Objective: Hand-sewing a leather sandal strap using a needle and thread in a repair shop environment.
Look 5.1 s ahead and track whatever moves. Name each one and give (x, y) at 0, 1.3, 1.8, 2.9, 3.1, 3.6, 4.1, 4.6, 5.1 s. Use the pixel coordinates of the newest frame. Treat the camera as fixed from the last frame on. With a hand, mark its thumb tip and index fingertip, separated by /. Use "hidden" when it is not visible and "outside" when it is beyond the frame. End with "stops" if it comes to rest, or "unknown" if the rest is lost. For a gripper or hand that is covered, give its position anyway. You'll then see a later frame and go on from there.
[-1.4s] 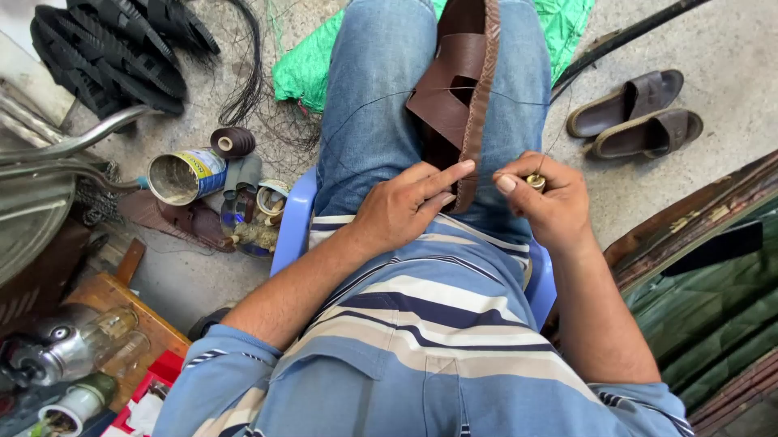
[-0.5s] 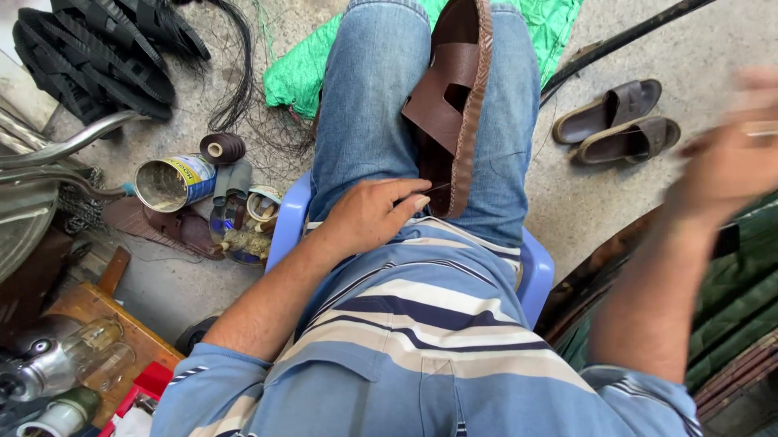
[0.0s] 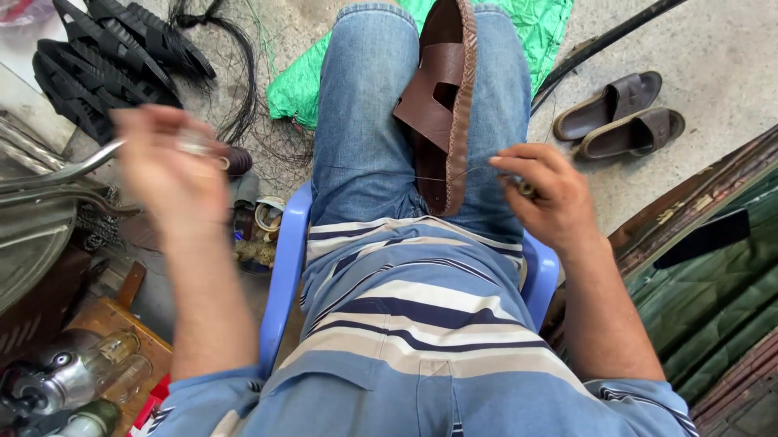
brown leather sandal: (440, 103) (440, 103) (441, 103) (445, 102) (444, 102) (441, 105) (437, 120) (440, 108) (442, 127)
brass-handled sewing awl: (523, 186) (501, 175) (484, 182) (482, 181) (485, 182) (485, 191) (502, 193) (475, 192) (460, 229)
dark sewing thread: (432, 178) hidden hidden (427, 189) (409, 181) (367, 162) hidden hidden hidden
left hand: (160, 116)/(177, 120) (362, 156)/(370, 138) (438, 195)/(441, 176) (425, 196)/(424, 193) (450, 184)/(457, 174) (443, 184)/(464, 160) (449, 203)/(463, 162) (446, 195)/(460, 161) (432, 213)/(453, 176)
right hand: (500, 179)/(495, 160) (486, 189)/(473, 165) (488, 188)/(465, 175) (475, 190)/(463, 178) (473, 190)/(462, 177) (492, 205)/(466, 181) (477, 185)/(477, 187) (449, 190)/(454, 198) (431, 229)/(434, 234)

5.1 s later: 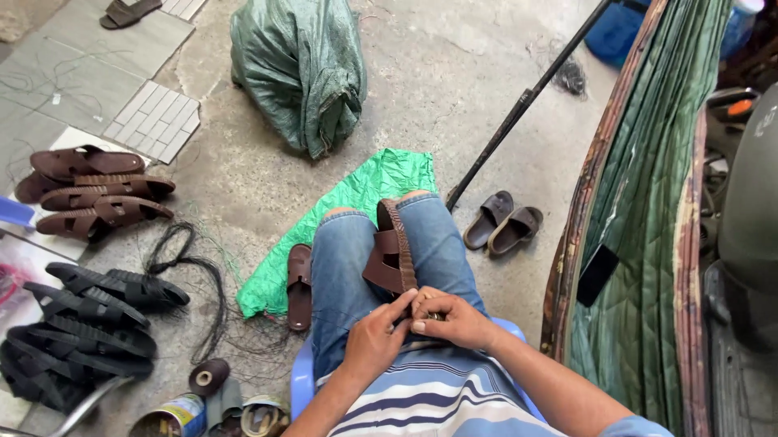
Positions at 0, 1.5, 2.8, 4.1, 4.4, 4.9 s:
brass-handled sewing awl: (433, 316) (480, 278) (553, 234) (459, 280) (459, 278) (453, 277)
left hand: (410, 320)/(412, 289) (395, 313)/(397, 297) (388, 312)/(387, 290) (385, 314)/(400, 317) (416, 304)/(405, 284) (420, 308)/(418, 297)
right hand: (415, 324)/(418, 329) (460, 283)/(453, 274) (522, 239)/(508, 227) (434, 285)/(434, 283) (434, 284)/(430, 282) (435, 287)/(424, 274)

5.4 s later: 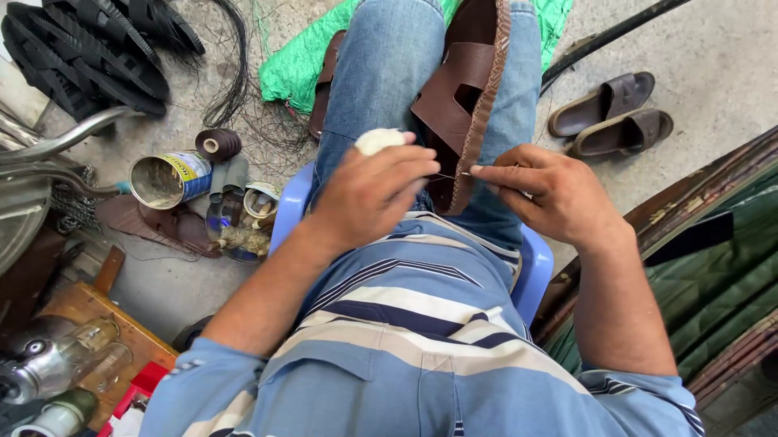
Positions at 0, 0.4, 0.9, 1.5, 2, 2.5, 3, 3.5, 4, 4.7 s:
brown leather sandal: (464, 100) (466, 101) (472, 100) (466, 100) (469, 98) (466, 101) (461, 101) (461, 99) (458, 112) (455, 115)
brass-handled sewing awl: (501, 185) (499, 182) (506, 181) (496, 181) (498, 181) (533, 192) (500, 198) (470, 183) (549, 162) (512, 184)
dark sewing thread: (442, 176) (367, 161) (362, 157) (452, 176) (460, 176) (493, 180) hidden hidden hidden hidden
left hand: (412, 179)/(430, 167) (453, 184)/(456, 177) (468, 183)/(472, 179) (448, 173)/(458, 158) (450, 176)/(461, 159) (448, 173)/(486, 148) (464, 185)/(483, 152) (438, 175)/(432, 163) (435, 193)/(440, 179) (448, 187)/(454, 168)
right hand: (495, 187)/(480, 174) (498, 187)/(475, 173) (498, 187)/(482, 174) (489, 190)/(476, 175) (493, 192)/(480, 176) (531, 207)/(511, 167) (485, 194)/(483, 200) (458, 178)/(455, 174) (554, 163)/(562, 128) (485, 181)/(483, 177)

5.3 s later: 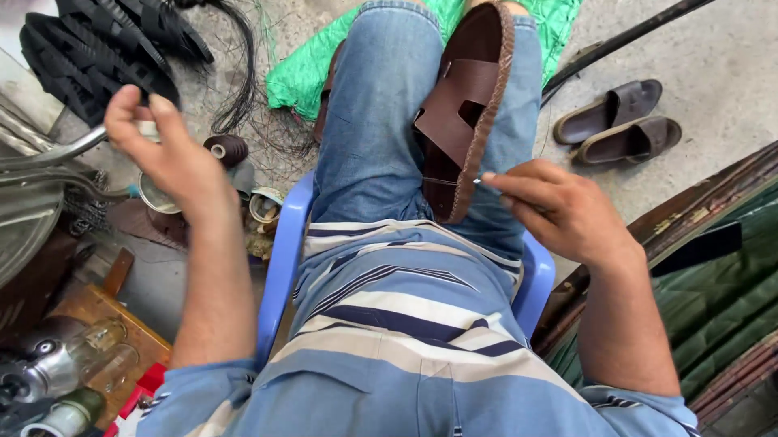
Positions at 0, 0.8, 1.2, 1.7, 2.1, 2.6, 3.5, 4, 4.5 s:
brass-handled sewing awl: (506, 192) (504, 195) (501, 191) (497, 196) (518, 205) (509, 202) (517, 195) (518, 189) (527, 193)
dark sewing thread: (435, 181) (360, 168) (355, 168) hidden hidden hidden (446, 186) (460, 178) hidden
left hand: (190, 106)/(166, 96) (462, 192)/(465, 186) (462, 193)/(468, 186) (449, 189)/(460, 177) (453, 182)/(481, 152) (449, 205)/(467, 158) (428, 197)/(436, 186) (452, 196)/(457, 174) (404, 164)/(412, 148)
right hand: (505, 202)/(489, 184) (502, 199)/(479, 184) (487, 198)/(479, 185) (483, 203)/(472, 188) (523, 210)/(499, 182) (488, 199)/(485, 197) (503, 175)/(515, 144) (486, 184)/(484, 176) (509, 203)/(496, 178)

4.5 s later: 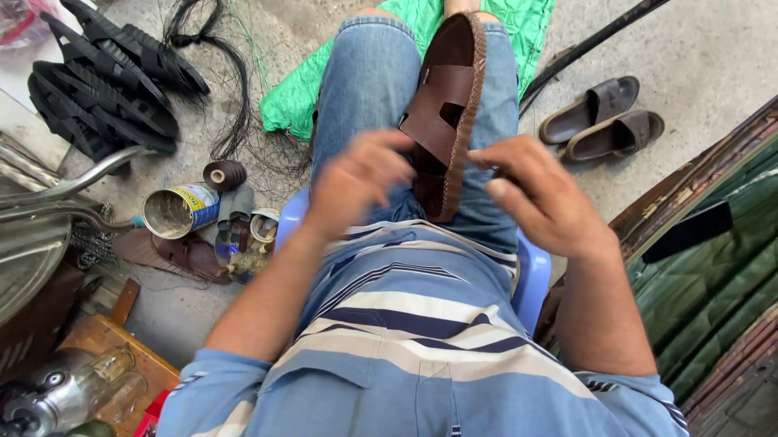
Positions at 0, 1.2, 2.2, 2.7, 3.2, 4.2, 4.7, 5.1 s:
brass-handled sewing awl: (501, 176) (487, 178) (475, 188) (494, 194) (486, 194) (492, 178) (491, 178) (481, 179)
dark sewing thread: hidden (347, 158) (348, 162) (462, 187) (427, 183) (430, 180) (429, 170) (430, 171)
left hand: (387, 161)/(394, 147) (449, 180)/(452, 171) (425, 179)/(420, 167) (426, 171)/(448, 149) (423, 205)/(431, 163) (412, 226)/(421, 230) (424, 181)/(430, 167) (388, 188)/(409, 159)
right hand: (485, 186)/(471, 165) (479, 185)/(465, 172) (461, 188)/(450, 173) (493, 205)/(477, 173) (453, 193)/(448, 193) (465, 170)/(465, 162) (463, 178)/(465, 171) (465, 191)/(456, 171)

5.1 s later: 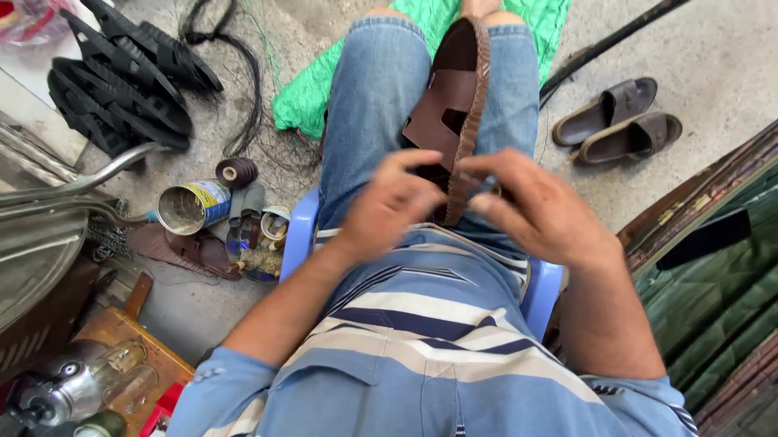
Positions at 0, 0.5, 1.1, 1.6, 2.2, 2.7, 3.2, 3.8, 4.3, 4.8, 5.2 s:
brown leather sandal: (450, 117) (452, 119) (456, 120) (456, 113) (442, 121) (443, 130) (447, 127) (443, 131) (445, 129) stops
brass-handled sewing awl: (491, 186) (492, 186) (493, 185) (506, 178) (486, 197) (475, 199) (477, 195) (507, 194) (449, 203) (477, 193) (499, 185)
dark sewing thread: (440, 176) (440, 178) (354, 170) (353, 169) hidden hidden hidden hidden (417, 192) (432, 186) (465, 178)
left hand: (397, 193)/(419, 164) (421, 193)/(437, 178) (460, 185)/(464, 177) (464, 183)/(470, 174) (441, 195)/(440, 190) (418, 203)/(424, 197) (443, 195)/(441, 184) (431, 190)/(445, 164) (428, 213)/(423, 184) (417, 197)/(424, 185) (422, 250)/(435, 251)
right hand: (475, 197)/(466, 177) (488, 192)/(470, 174) (489, 193)/(473, 174) (483, 175)/(479, 168) (468, 190)/(463, 175) (464, 197)/(454, 184) (470, 199)/(458, 183) (479, 190)/(480, 178) (438, 208)/(431, 194) (741, 150)/(742, 157) (472, 181)/(476, 171)

